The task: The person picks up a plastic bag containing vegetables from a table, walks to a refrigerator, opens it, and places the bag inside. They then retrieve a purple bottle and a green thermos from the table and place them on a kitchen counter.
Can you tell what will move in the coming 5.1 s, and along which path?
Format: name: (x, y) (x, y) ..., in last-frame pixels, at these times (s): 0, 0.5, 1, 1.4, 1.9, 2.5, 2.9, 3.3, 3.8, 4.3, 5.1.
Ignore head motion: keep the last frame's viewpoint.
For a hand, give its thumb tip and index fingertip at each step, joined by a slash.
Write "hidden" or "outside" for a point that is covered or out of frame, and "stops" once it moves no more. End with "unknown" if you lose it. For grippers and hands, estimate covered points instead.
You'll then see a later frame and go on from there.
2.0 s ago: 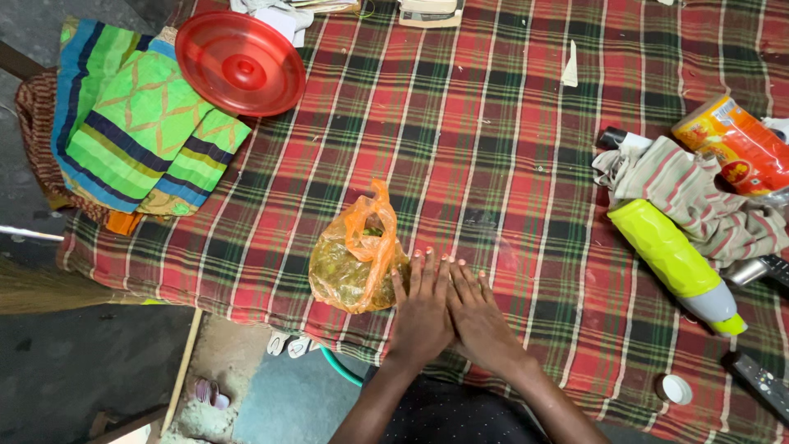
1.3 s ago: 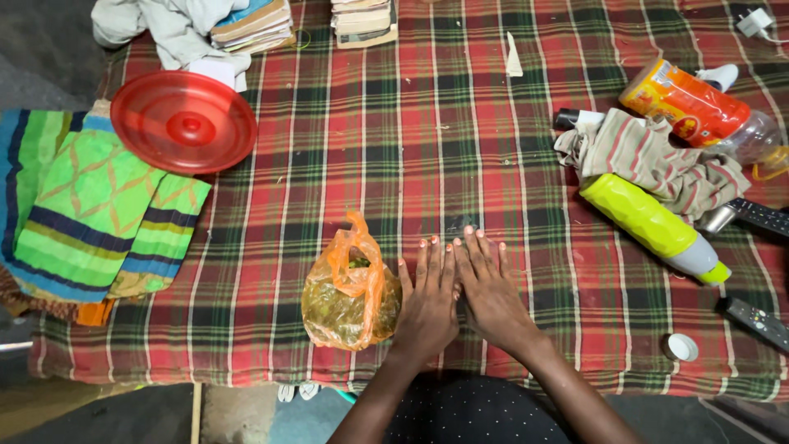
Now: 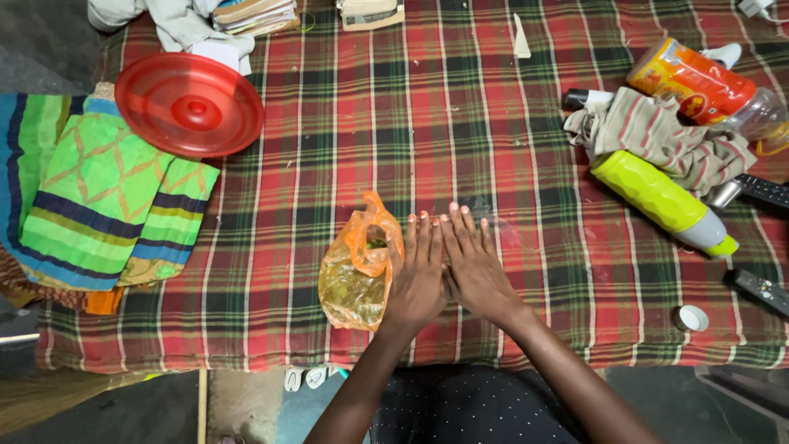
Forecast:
orange plastic bag of vegetables: (359, 271) (359, 271) (359, 271) (365, 266) (368, 264) (369, 271) (371, 274) (381, 285) (433, 276) (548, 299) (730, 395)
left hand: (442, 270)/(435, 223) (413, 281)/(401, 236) (386, 299)/(353, 257) (386, 299)/(339, 262) (361, 281)/(316, 261) (360, 284)/(319, 268) (357, 288)/(331, 279) (366, 295)/(364, 286) (417, 284)/(414, 268) (527, 309)/(524, 288) (698, 394)/(683, 363)
right hand: (443, 263)/(446, 217) (411, 278)/(421, 231) (390, 297)/(405, 243) (393, 307)/(387, 263) (386, 314)/(378, 282) (407, 291)/(419, 257) (404, 288)/(420, 266) (416, 307)/(426, 282) (470, 302)/(471, 287) (592, 334)/(587, 314) outside/(782, 421)

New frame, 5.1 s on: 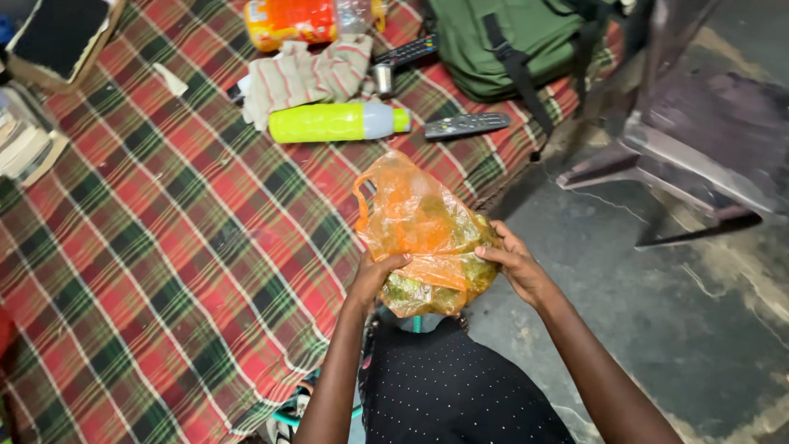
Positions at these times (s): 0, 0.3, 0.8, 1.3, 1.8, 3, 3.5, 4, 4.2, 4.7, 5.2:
orange plastic bag of vegetables: (423, 241) (465, 233) (505, 224) (527, 196) (567, 133) outside outside outside outside outside outside
left hand: (408, 257)/(404, 238) (446, 249)/(437, 223) (480, 238)/(478, 216) (504, 209)/(497, 187) (547, 140)/(543, 131) outside outside outside outside outside outside
right hand: (477, 250)/(474, 225) (523, 253)/(520, 230) (565, 253)/(563, 230) (586, 223)/(585, 205) (628, 154)/(624, 142) outside outside outside outside outside outside

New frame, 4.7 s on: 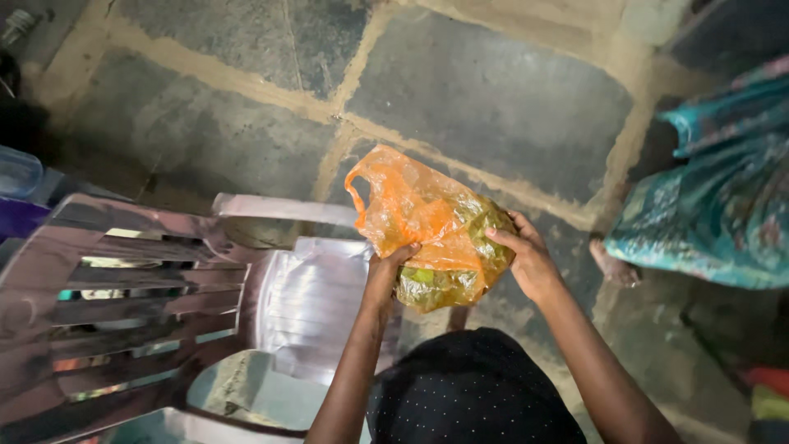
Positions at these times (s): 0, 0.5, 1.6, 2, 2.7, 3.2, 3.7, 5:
orange plastic bag of vegetables: (430, 229) (464, 122) outside outside outside outside outside outside
left hand: (415, 244)/(412, 231) (453, 132)/(446, 133) outside outside outside outside outside outside
right hand: (489, 230)/(491, 211) (525, 109)/(518, 101) outside outside outside outside outside outside

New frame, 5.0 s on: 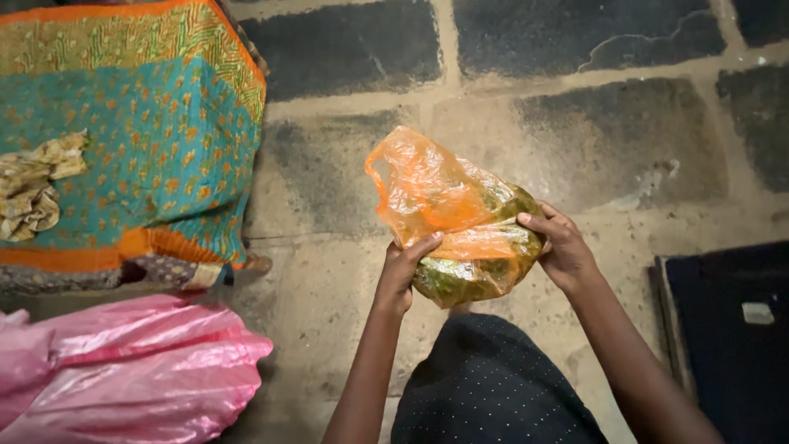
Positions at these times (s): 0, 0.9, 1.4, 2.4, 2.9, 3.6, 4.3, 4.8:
orange plastic bag of vegetables: (454, 221) (562, 29) outside outside outside outside outside outside
left hand: (437, 237)/(435, 224) (546, 32)/(540, 36) outside outside outside outside outside outside
right hand: (524, 215)/(515, 202) (627, 30)/(617, 28) outside outside outside outside outside outside

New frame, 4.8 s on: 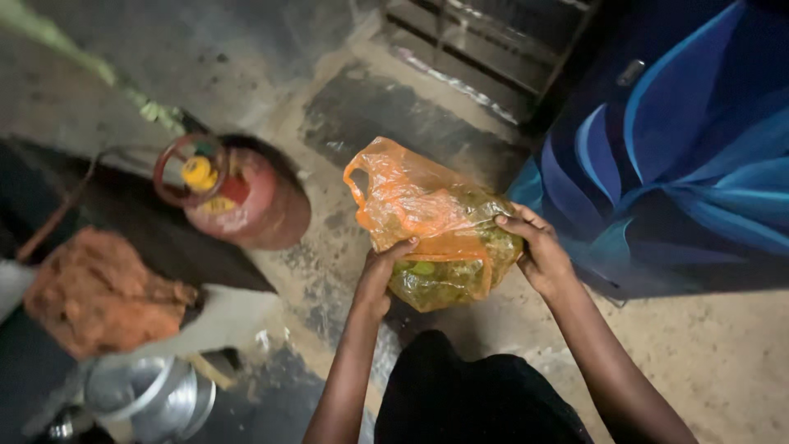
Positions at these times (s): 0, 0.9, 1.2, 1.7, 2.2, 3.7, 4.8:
orange plastic bag of vegetables: (433, 227) (468, 166) (483, 139) (511, 109) (530, 82) (529, 18) (510, 51)
blue floral refrigerator door: (672, 166) (672, 166) (672, 166) (672, 166) (672, 166) (672, 166) outside
left hand: (413, 240)/(413, 230) (444, 169)/(452, 165) (462, 139)/(467, 136) (484, 111)/(492, 109) (506, 77)/(514, 81) (507, 28)/(522, 36) (492, 41)/(505, 48)
right hand: (501, 221)/(496, 206) (531, 176)/(531, 168) (545, 146)/(546, 139) (572, 117)/(576, 111) (584, 100)/(594, 97) (558, 21)/(584, 4) (573, 64)/(598, 62)

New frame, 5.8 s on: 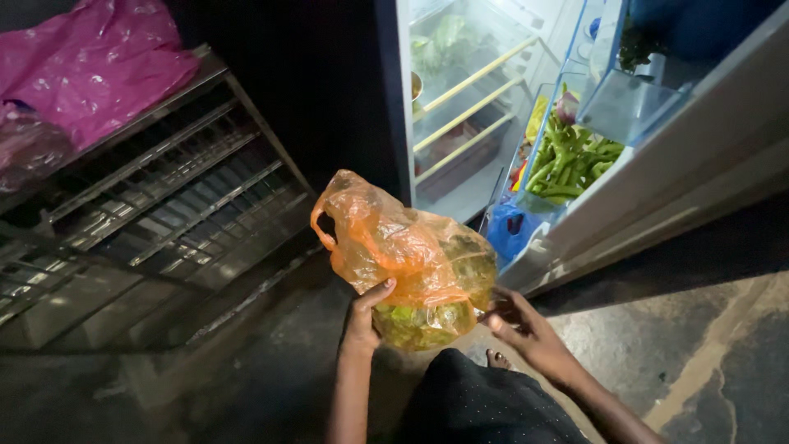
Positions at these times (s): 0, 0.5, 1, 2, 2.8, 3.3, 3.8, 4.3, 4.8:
orange plastic bag of vegetables: (411, 263) (423, 243) (456, 236) (524, 178) (491, 96) (476, 62) (463, 59) (458, 57) (460, 51)
left hand: (389, 283)/(398, 267) (409, 266)/(405, 245) (442, 258)/(437, 243) (500, 194)/(497, 183) (471, 116)/(460, 117) (449, 76)/(435, 70) (431, 63)/(418, 69) (437, 69)/(405, 62) (450, 73)/(415, 54)
right hand: (489, 320)/(492, 289) (481, 254)/(487, 231) (510, 253)/(505, 241) (571, 197)/(566, 177) (537, 91)/(533, 78) (512, 50)/(501, 49) (489, 38)/(487, 49) (482, 64)/(487, 53) (474, 77)/(495, 55)

